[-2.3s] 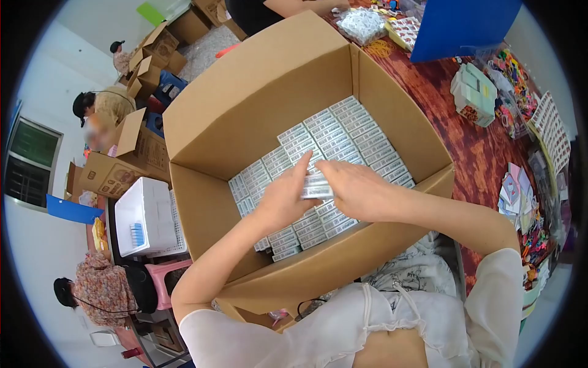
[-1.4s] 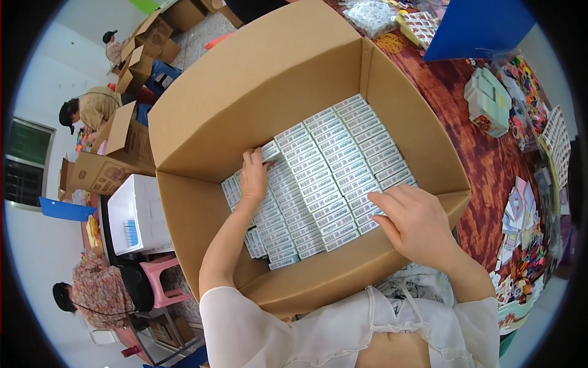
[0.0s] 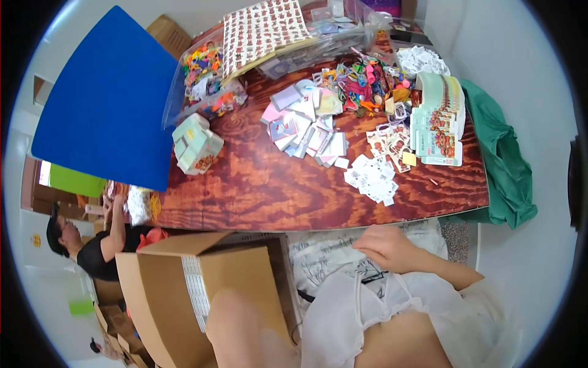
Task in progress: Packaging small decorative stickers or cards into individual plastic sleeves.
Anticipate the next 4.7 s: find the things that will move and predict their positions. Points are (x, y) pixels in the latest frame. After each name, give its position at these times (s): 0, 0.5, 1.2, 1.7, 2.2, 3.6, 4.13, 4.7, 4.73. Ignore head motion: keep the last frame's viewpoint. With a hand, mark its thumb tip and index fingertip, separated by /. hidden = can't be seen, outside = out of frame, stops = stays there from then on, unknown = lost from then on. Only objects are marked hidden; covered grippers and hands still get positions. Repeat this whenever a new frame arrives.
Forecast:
right hand: (361, 252)/(358, 247) (403, 247)/(401, 242) (419, 232)/(421, 216) (432, 208)/(434, 202) (449, 185)/(452, 184) (319, 281)/(313, 282) (325, 292)/(319, 290) (334, 279)/(326, 273) (336, 275)/(329, 269)

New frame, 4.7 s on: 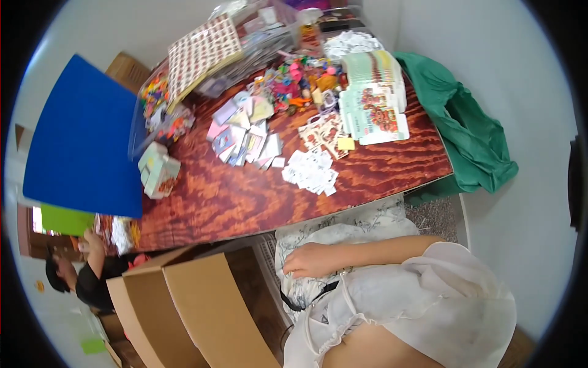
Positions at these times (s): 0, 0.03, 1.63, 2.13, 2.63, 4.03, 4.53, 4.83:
mint-green cartoon-printed box: (379, 121) (379, 121) (379, 121) (372, 122) (362, 111) (301, 195) (314, 187) (312, 188)
right hand: (297, 279)/(289, 274) (298, 274)/(291, 270) (340, 250)/(337, 242) (385, 138)/(380, 115) (382, 126)/(384, 123) (313, 184)/(303, 172) (325, 177)/(321, 175) (322, 178)/(317, 175)

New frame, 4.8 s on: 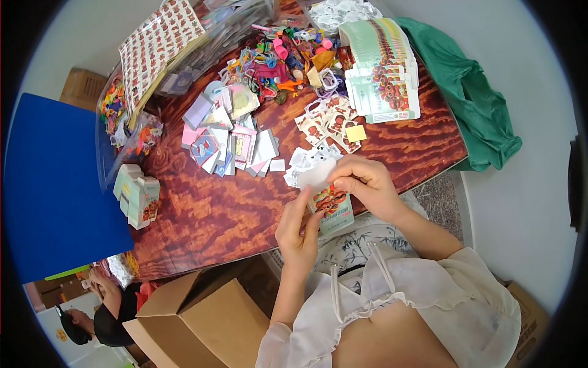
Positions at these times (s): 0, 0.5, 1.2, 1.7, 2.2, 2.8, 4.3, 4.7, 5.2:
mint-green cartoon-printed box: (331, 201) (333, 218) (336, 224) (316, 185) (260, 212) (266, 208) (283, 203) (273, 198) (271, 197)
blue and pink card packet: (204, 147) (204, 147) (204, 147) (204, 147) (204, 147) (205, 146) (283, 202) (273, 198) (271, 195)
left hand: (315, 212)/(302, 190) (323, 221)/(300, 193) (325, 222)/(306, 189) (310, 215)/(277, 174) (293, 214)/(248, 191) (280, 221)/(246, 197) (291, 220)/(264, 196) (280, 213)/(254, 185) (282, 214)/(255, 184)
right hand: (337, 182)/(331, 179) (335, 201)/(331, 194) (339, 201)/(333, 198) (332, 165)/(321, 161) (285, 185)/(275, 186) (209, 140)/(198, 133) (320, 170)/(320, 169) (333, 162)/(336, 159) (309, 94)/(312, 96)

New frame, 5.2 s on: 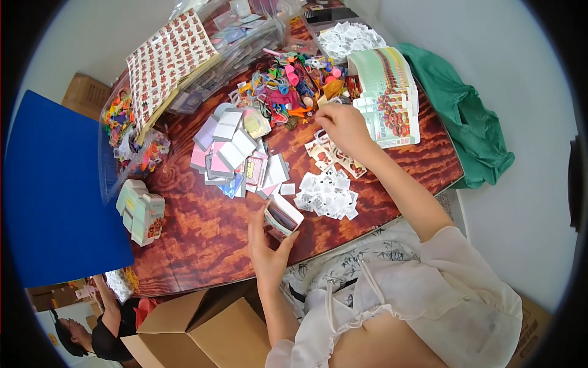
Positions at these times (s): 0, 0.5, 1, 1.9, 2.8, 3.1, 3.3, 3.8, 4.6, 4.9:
mint-green cartoon-printed box: (281, 218) (274, 211) (273, 210) (271, 209) (288, 217) (285, 222) (283, 219) (288, 221) (277, 219) (270, 222)
blue and pink card packet: (282, 217) (271, 210) (271, 208) (270, 206) hidden hidden hidden (291, 217) (277, 216) (270, 218)
orange plastic toy: (333, 88) (307, 97) (326, 108) (335, 113) (293, 197) (280, 213) (282, 215) (285, 221) (272, 220) hidden
small red cartoon sticker: hidden hidden hidden hidden hidden hidden hidden hidden (334, 142) (316, 170)
left hand: (291, 234)/(265, 206) (287, 228)/(256, 202) (280, 224)/(254, 197) (285, 227)/(254, 203) (303, 230)/(273, 207) (300, 230)/(270, 209) (296, 232)/(270, 209) (294, 238)/(270, 211) (285, 235)/(258, 212) (279, 236)/(251, 213)
right hand: (318, 120)/(320, 122) (314, 102)/(316, 101) (331, 105)/(326, 101) (320, 118)/(318, 108) (294, 202)/(282, 188) (291, 209)/(290, 206) (298, 223)/(293, 214) (318, 197)/(314, 197) (338, 137)/(338, 137) (316, 175)/(312, 170)

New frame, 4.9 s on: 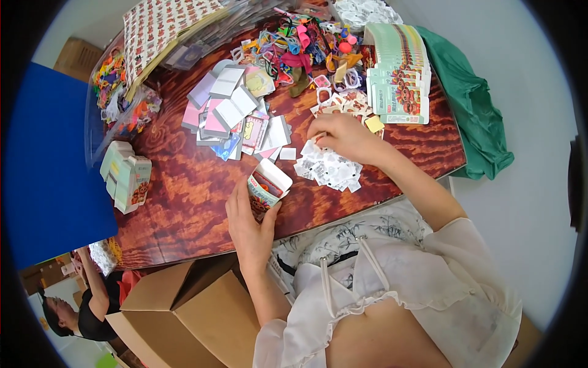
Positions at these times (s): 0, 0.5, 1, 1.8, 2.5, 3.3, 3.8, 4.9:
mint-green cartoon-printed box: (266, 189) (268, 189) (277, 187) (284, 192) (311, 189) (321, 201) (323, 198) (325, 205)
small red cartoon sticker: (320, 137) (322, 124) (326, 121) (315, 144) (302, 167) hidden hidden hidden
left hand: (275, 205)/(246, 177) (277, 207)/(246, 180) (286, 206)/(256, 179) (298, 196)/(264, 176) (310, 200)/(281, 168) (313, 204)/(294, 177) (315, 205)/(291, 177) (315, 206)/(309, 176)
right hand: (319, 142)/(316, 136) (316, 134)/(317, 130) (318, 134)/(318, 131) (291, 180)/(287, 173) (324, 175)/(312, 160) (332, 183)/(330, 173) (333, 186)/(331, 181) (332, 194)/(324, 189)

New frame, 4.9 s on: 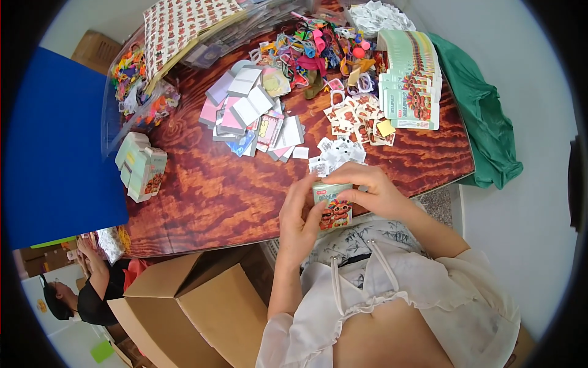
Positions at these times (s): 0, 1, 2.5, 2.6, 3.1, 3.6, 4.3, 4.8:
mint-green cartoon-printed box: (333, 204) (339, 211) (336, 210) (336, 211) (338, 211) (337, 209) (321, 204) (202, 172)
left hand: (323, 205)/(318, 175) (329, 208)/(322, 189) (326, 210)/(318, 190) (327, 209)/(318, 189) (327, 209)/(319, 184) (327, 206)/(315, 183) (312, 203)/(302, 181) (205, 184)/(190, 170)
right hand: (339, 194)/(332, 188) (341, 193)/(339, 188) (334, 190)/(335, 186) (333, 190)/(335, 186) (331, 194)/(334, 188) (338, 197)/(336, 188) (333, 192)/(330, 186) (334, 174)/(329, 172)

